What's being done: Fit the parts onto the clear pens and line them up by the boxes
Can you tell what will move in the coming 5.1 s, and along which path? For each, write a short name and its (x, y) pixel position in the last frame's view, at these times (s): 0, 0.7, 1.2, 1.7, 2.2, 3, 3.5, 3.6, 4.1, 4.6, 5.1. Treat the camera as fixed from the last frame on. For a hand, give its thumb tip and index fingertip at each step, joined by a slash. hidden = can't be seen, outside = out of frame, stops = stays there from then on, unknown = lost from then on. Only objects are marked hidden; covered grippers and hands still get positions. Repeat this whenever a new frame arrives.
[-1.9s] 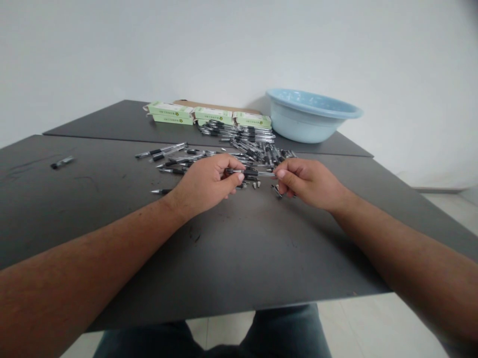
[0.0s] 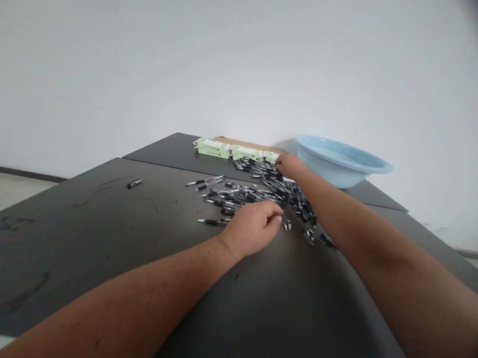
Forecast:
left hand: (278, 219)/(283, 217) (278, 221)/(284, 221) (277, 216)/(279, 213) (275, 217)/(277, 213) (276, 218)/(277, 213) (276, 219)/(277, 214) (276, 217)/(277, 213) (276, 217)/(277, 213) (255, 202)/(262, 199) (245, 194)/(252, 191) (246, 200)/(250, 200)
right hand: (274, 168)/(275, 164) (272, 156)/(269, 155) (327, 192)/(319, 187) (333, 210)/(323, 207) (324, 217)/(310, 214) (321, 220)/(310, 217) (322, 219)/(311, 216) (322, 219)/(311, 215) (323, 213)/(314, 207) (324, 213)/(315, 207) (320, 211)/(314, 204)

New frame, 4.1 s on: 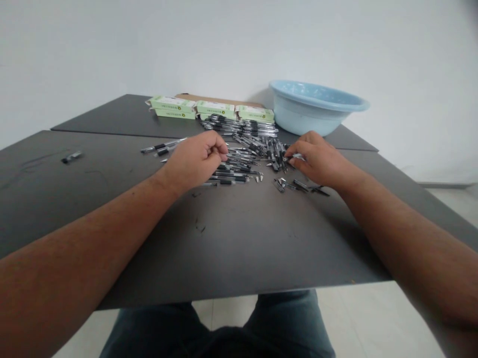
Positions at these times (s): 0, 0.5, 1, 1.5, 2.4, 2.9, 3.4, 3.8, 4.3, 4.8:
clear pen cap: (290, 159) (299, 157) (297, 155) (269, 163) (267, 177) (274, 173) (273, 173) (273, 173) (273, 173) hidden
left hand: (216, 157)/(224, 154) (205, 150)/(213, 147) (207, 157)/(213, 158) (209, 156)/(215, 156) (216, 160)/(220, 160) (220, 167)/(224, 168) (221, 166)/(224, 166) (217, 163)/(221, 162) (221, 163)/(226, 159) (233, 165)/(233, 164)
right hand: (292, 161)/(284, 156) (292, 160)/(285, 157) (289, 160)/(284, 154) (272, 172)/(263, 165) (266, 181)/(257, 180) (273, 177)/(265, 176) (274, 178)/(265, 176) (271, 178)/(263, 176) stops

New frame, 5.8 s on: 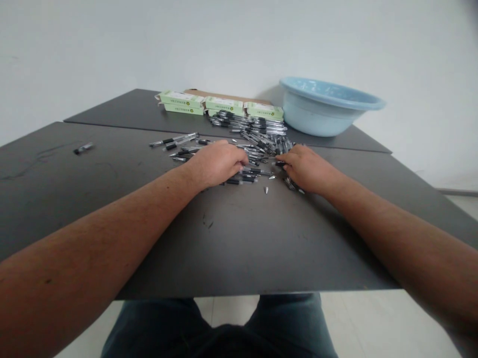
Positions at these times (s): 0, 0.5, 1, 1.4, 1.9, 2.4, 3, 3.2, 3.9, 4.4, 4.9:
clear pen with black grip: hidden hidden (279, 155) (282, 169) (282, 174) (285, 171) (286, 172) (283, 173) stops
left hand: (241, 166)/(245, 166) (242, 160)/(247, 159) (265, 163)/(263, 156) (263, 172)/(266, 156) (258, 170)/(257, 172) (255, 169)/(253, 172) (255, 171)/(253, 173) stops
right hand: (284, 165)/(275, 159) (288, 159)/(281, 146) (270, 158)/(264, 158) (275, 177)/(289, 186) (277, 178)/(273, 173) (281, 174)/(278, 169) (280, 175)/(279, 173) (280, 174)/(279, 177) stops

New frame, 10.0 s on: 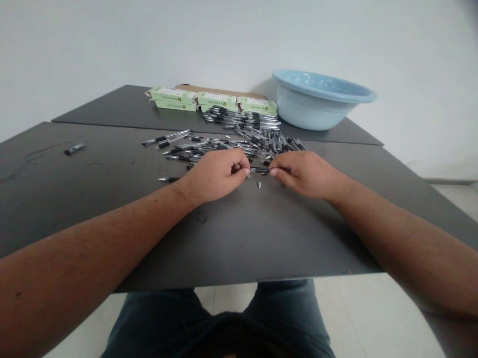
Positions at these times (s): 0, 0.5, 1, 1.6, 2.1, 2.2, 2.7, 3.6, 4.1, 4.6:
clear pen with black grip: (274, 171) (275, 172) (274, 171) (274, 172) (273, 173) (273, 173) (273, 173) (285, 161) (282, 160) (279, 166)
silver cone pen tip: (259, 185) (259, 185) (259, 185) (259, 185) (259, 185) (259, 185) (259, 185) hidden hidden (248, 161)
left hand: (246, 171)/(245, 173) (246, 172)/(245, 173) (247, 172)/(246, 174) (245, 174)/(245, 175) (245, 173)/(245, 175) (245, 173)/(245, 175) (246, 173)/(246, 175) (256, 199)/(254, 198) (249, 179)/(254, 182) (244, 162)/(248, 158)
right hand: (272, 174)/(270, 175) (271, 174)/(269, 173) (271, 173)/(270, 177) (270, 174)/(268, 177) (269, 176)/(269, 178) (269, 175)/(269, 179) (269, 176)/(270, 180) (282, 157)/(286, 164) (281, 161)/(283, 166) (278, 168)/(279, 172)

